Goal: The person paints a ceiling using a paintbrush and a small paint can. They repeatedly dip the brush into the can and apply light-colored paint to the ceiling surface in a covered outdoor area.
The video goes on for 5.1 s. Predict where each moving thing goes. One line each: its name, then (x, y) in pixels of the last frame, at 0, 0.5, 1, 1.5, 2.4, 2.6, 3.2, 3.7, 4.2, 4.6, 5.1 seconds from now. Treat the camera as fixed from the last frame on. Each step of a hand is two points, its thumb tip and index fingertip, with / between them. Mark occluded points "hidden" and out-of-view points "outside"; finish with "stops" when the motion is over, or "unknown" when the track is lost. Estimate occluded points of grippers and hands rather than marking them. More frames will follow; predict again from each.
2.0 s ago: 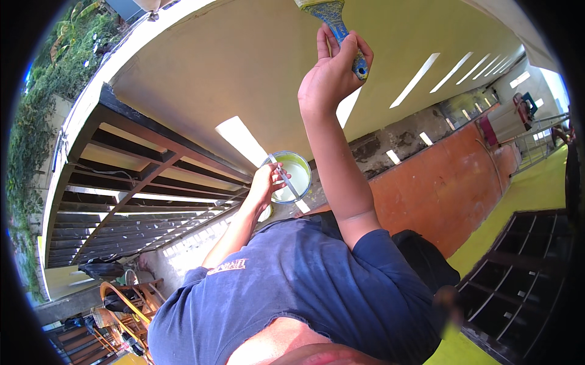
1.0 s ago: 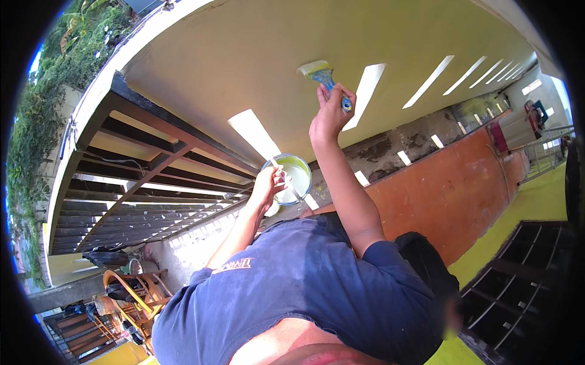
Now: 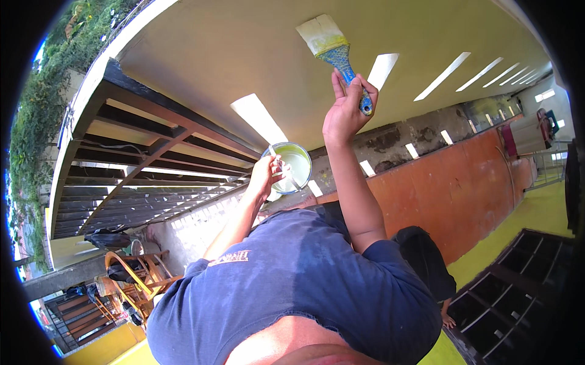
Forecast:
blue-handled paintbrush: (337, 58) (330, 111) (339, 46) (329, 102) (324, 112) (340, 44) (363, 45) (357, 57) (362, 16) (343, 89) (345, 36)
right hand: (355, 85)/(355, 82) (336, 119)/(336, 120) (357, 70)/(358, 68) (338, 103)/(339, 104) (332, 113)/(332, 113) (359, 61)/(361, 61) (388, 62)/(388, 64) (371, 75)/(372, 76) (387, 42)/(389, 42) (355, 101)/(356, 101) (367, 53)/(368, 54)

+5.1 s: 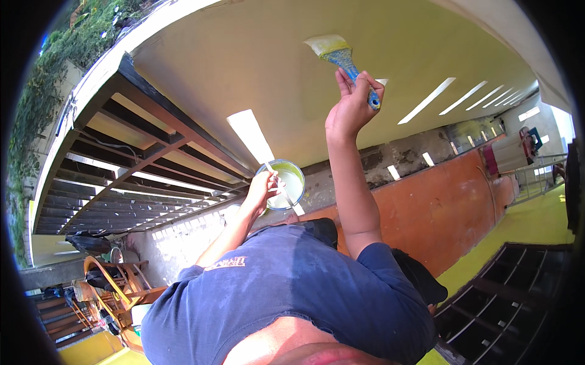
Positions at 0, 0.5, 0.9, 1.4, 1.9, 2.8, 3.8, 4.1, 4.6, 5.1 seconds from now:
blue-handled paintbrush: (343, 62) (330, 69) (355, 27) (351, 32) (352, 41) (329, 79) (312, 132) (350, 51) (331, 119) (344, 95)
right hand: (361, 78)/(362, 79) (347, 86)/(350, 87) (376, 50)/(379, 50) (376, 54)/(377, 55) (354, 67)/(353, 57) (339, 108)/(328, 100) (320, 147)/(313, 142) (363, 88)/(351, 78) (336, 143)/(331, 138) (357, 115)/(349, 109)

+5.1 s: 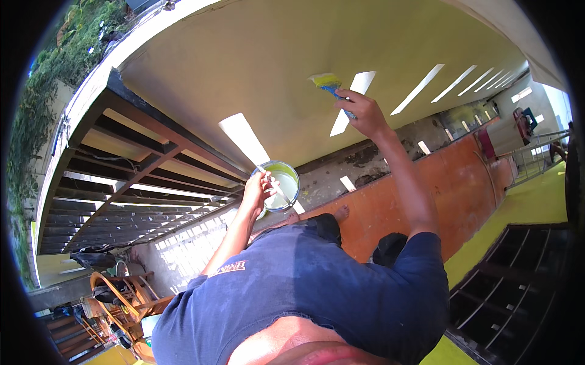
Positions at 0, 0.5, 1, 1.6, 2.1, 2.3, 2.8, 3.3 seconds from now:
blue-handled paintbrush: (333, 90) (339, 79) (328, 135) (359, 98) (345, 142) (367, 161) (414, 192) (452, 162)
small paint can with handle: (276, 186) (280, 178) (277, 186) (288, 187) (302, 180) (314, 180) (366, 169) (424, 153)
left hand: (262, 173)/(270, 173) (263, 170)/(269, 172) (260, 181)/(266, 182) (265, 181)/(271, 183) (288, 173)/(293, 175) (304, 171)/(306, 174) (361, 156)/(362, 160) (426, 147)/(427, 149)
right hand: (347, 109)/(339, 105) (345, 106)/(341, 102) (332, 152)/(330, 148) (369, 115)/(371, 115) (352, 144)/(353, 145) (378, 170)/(376, 170) (417, 207)/(413, 206) (439, 164)/(438, 163)

